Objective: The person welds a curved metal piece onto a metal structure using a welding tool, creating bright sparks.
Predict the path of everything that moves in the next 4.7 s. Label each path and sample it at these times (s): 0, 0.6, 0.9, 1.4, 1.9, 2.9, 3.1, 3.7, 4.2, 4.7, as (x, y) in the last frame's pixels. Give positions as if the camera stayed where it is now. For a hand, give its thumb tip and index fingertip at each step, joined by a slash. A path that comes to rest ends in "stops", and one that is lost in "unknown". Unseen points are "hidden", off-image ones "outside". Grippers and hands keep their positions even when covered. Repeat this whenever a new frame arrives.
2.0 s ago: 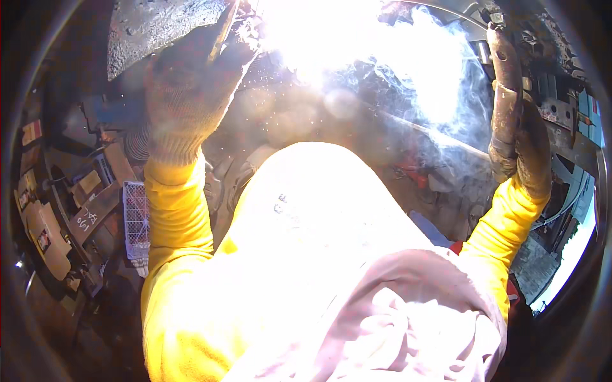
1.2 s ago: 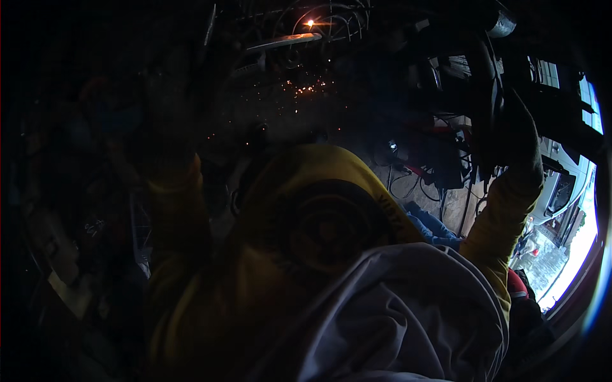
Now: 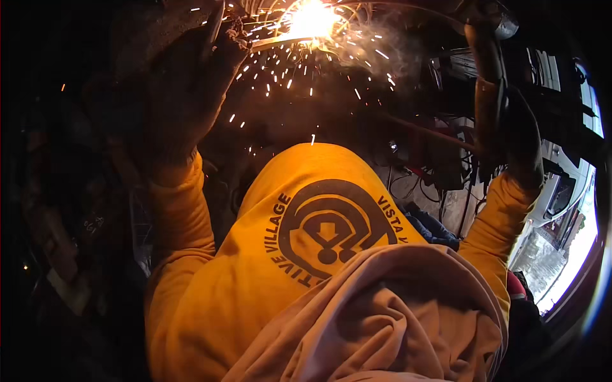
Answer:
welding electrode holder with rod: (489, 91) (487, 128) (467, 137) (455, 139) (450, 135) (454, 133) (452, 140) (446, 85) (428, 93) (428, 81)
metal chipping hammer: (260, 44) (224, 65) (237, 44) (264, 23) (269, 9) (277, 1) (253, 14) (146, 85) (145, 48) (162, 22)
left hand: (223, 56)/(241, 32) (177, 79)/(164, 60) (191, 45)/(179, 35) (240, 13)/(227, 4) outside outside (213, 1)/outside (97, 118)/(101, 110) (102, 78)/(110, 77) (128, 45)/(136, 45)
right hand: (500, 115)/(492, 84) (487, 143)/(481, 119) (472, 164)/(465, 132) (458, 162)/(459, 135) (455, 156)/(454, 131) (459, 157)/(457, 126) (460, 164)/(453, 132) (446, 117)/(453, 83) (419, 131)/(436, 97) (422, 109)/(435, 84)

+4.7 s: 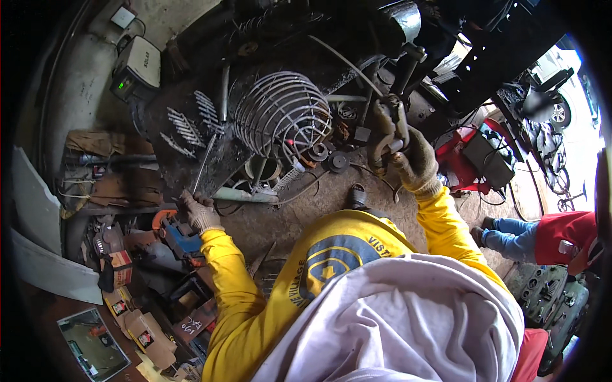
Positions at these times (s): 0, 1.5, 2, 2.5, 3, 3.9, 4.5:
welding electrode holder with rod: (385, 129) (315, 118) (213, 157) (216, 214) (197, 257) (149, 229) (301, 141)
left hand: (185, 191)/(191, 190) (252, 194)/(246, 182) (280, 200)/(264, 182) (280, 206)/(260, 198) (244, 238)/(230, 231) (187, 222)/(180, 214) (306, 188)/(305, 176)
right hand: (391, 155)/(396, 125) (314, 158)/(325, 116) (227, 197)/(220, 162) (238, 244)/(214, 216) (286, 205)/(275, 193) (338, 201)/(339, 195) (309, 191)/(320, 142)

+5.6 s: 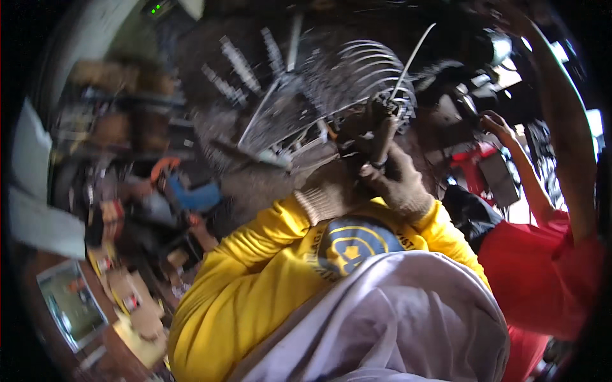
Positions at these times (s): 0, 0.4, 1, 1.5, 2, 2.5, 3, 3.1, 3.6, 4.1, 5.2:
welding electrode holder with rod: (375, 132) (343, 129) (279, 136) (267, 150) (215, 82) (224, 53) (233, 56) (234, 56) (223, 57) (243, 103) (231, 114)
left hand: (377, 189)/(378, 165) (299, 198)/(297, 184) (190, 135)/(188, 130) (188, 95)/(186, 90) (203, 105)/(197, 95) (193, 123)/(189, 115) (212, 157)/(208, 155) (212, 178)/(211, 177) (161, 113)/(164, 110) outside outside
right hand: (360, 170)/(361, 142) (346, 177)/(341, 145) (269, 182)/(281, 139) (250, 179)/(267, 151) (192, 117)/(226, 91) (211, 76)/(236, 61) (221, 71)/(237, 61) (221, 68)/(236, 58) (206, 85)/(232, 64) (229, 115)/(250, 98) (211, 127)/(240, 111)

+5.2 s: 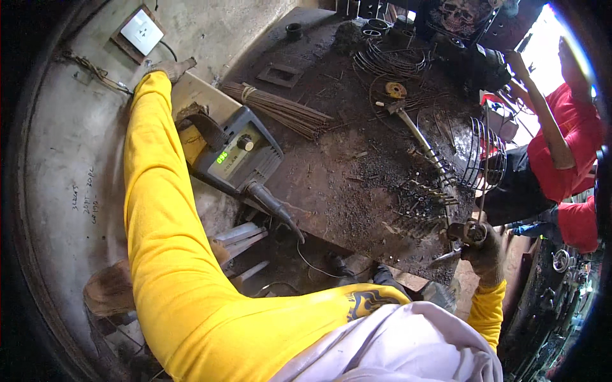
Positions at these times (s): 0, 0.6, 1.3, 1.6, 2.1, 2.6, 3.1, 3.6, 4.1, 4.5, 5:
welding electrode holder with rod: (467, 234) (463, 237) (468, 237) (469, 235) (471, 236) (459, 239) (461, 236) (461, 235) (466, 238) (473, 232) (432, 213)
left hand: (194, 62)/(167, 66) (194, 61)/(166, 68) (186, 58)/(164, 61) (182, 59)/(164, 62) (163, 81)/(145, 85) (143, 75)/(148, 78) (152, 82)/(148, 85) (154, 82)/(147, 86) (156, 81)/(147, 85) (153, 84)/(139, 88) (280, 230)/(295, 233)
right hand: (456, 254)/(467, 227) (452, 258)/(464, 226) (458, 255)/(466, 230) (459, 254)/(465, 229) (458, 252)/(467, 228) (456, 256)/(462, 227) (453, 257)/(462, 225) (454, 255)/(464, 224) (457, 259)/(466, 228) (470, 253)/(476, 225) (441, 242)/(439, 216)

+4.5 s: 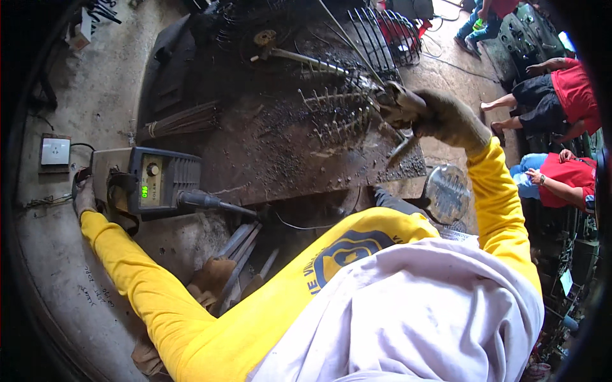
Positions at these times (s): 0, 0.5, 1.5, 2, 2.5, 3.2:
welding electrode holder with rod: (402, 107) (325, 115) (343, 154) (347, 162) (347, 166) (329, 162)
left hand: (90, 176)/(84, 186) (197, 218)/(217, 213) (380, 149)/(372, 140) (347, 159)/(345, 154) (338, 166)/(336, 162) (311, 169)/(311, 170)
right hand: (413, 130)/(401, 98) (358, 137)/(344, 114) (400, 146)/(378, 115) (403, 139)/(395, 131) (404, 140)/(389, 133) (400, 139)/(381, 123)

